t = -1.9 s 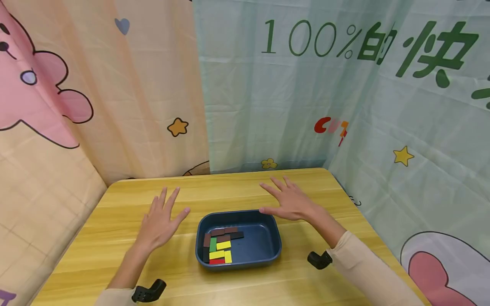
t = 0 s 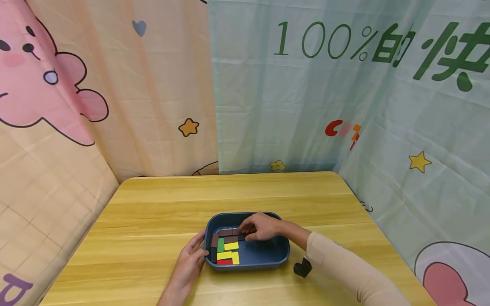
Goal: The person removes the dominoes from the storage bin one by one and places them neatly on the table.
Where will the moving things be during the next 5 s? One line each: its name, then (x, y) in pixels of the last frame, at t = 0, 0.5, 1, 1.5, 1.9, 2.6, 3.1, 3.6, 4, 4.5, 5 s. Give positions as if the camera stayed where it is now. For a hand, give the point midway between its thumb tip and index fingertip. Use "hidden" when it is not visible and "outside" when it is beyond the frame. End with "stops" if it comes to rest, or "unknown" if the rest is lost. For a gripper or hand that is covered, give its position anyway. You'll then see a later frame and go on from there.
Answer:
black domino: (243, 237) (243, 238) (244, 238) (243, 236) (246, 230) (266, 213) (287, 201) (292, 210) (291, 216) stops
right hand: (240, 237) (240, 240) (240, 241) (241, 241) (244, 236) (264, 217) (284, 203) (290, 209) (289, 216) (290, 217) (285, 206)

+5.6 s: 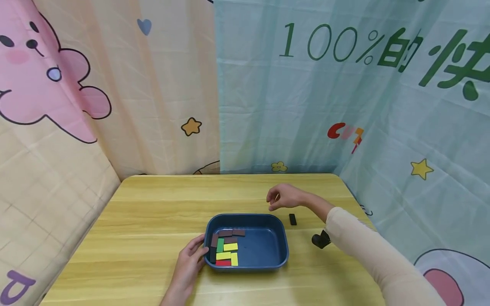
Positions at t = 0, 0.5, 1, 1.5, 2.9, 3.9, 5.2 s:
brown domino: (238, 232) (238, 232) (238, 232) (238, 232) (236, 233) (235, 235) (268, 209)
right hand: (267, 208) (253, 215) (241, 222) (236, 228) (233, 239) (232, 237) (267, 209)

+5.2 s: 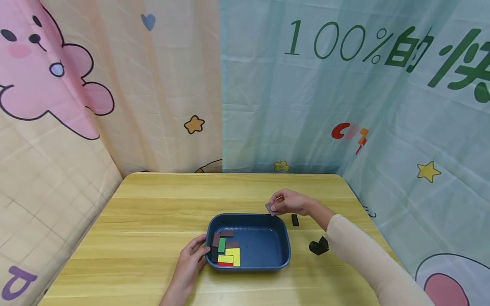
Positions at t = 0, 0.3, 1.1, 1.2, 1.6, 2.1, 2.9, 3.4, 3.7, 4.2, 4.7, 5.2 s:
brown domino: (270, 209) (283, 208) (308, 219) stops
right hand: (269, 209) (283, 208) (307, 218) (308, 219) (307, 221) (309, 219) (298, 213) (284, 210) (274, 209) (252, 218) (237, 228) (229, 237)

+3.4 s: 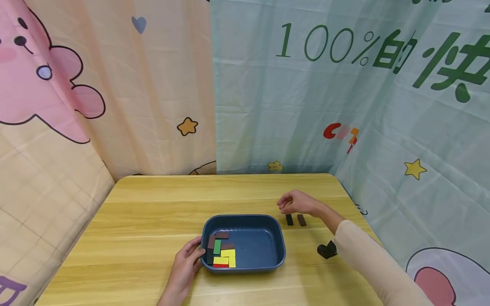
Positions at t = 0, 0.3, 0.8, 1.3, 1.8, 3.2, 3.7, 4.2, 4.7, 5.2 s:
brown domino: (227, 247) (227, 247) (227, 247) (227, 247) (227, 247) (227, 243) (229, 233) (238, 225) (257, 212) (282, 201)
right hand: (278, 209) (269, 209) (247, 219) (233, 229) (225, 239) (223, 245) (227, 236) (237, 228) (257, 216) (280, 203)

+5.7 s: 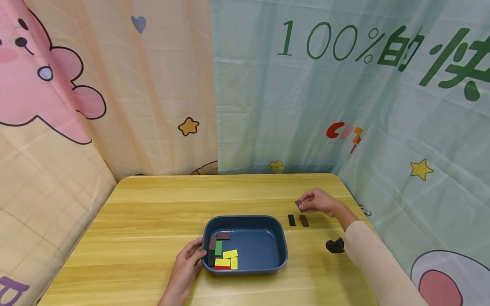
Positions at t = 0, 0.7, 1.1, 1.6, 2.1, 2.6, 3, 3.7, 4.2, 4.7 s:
brown domino: (300, 205) (313, 216) (313, 219) stops
right hand: (298, 206) (311, 218) (313, 221) (315, 220) (309, 208) (293, 207) (281, 209) (258, 213) (246, 222) (231, 235)

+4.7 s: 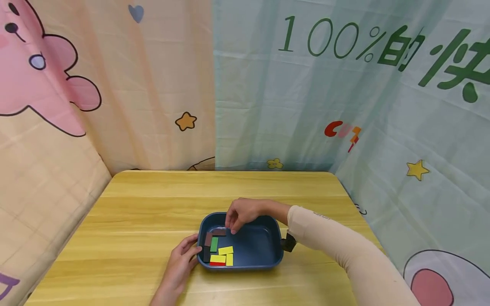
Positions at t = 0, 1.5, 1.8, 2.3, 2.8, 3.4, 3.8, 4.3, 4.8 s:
yellow domino: (226, 251) (225, 248) (225, 243) (222, 231) (229, 221) (247, 206) (260, 200) (283, 199) (302, 200)
right hand: (228, 232) (222, 250) (221, 245) (219, 234) (226, 222) (244, 207) (258, 200) (280, 199) (301, 200)

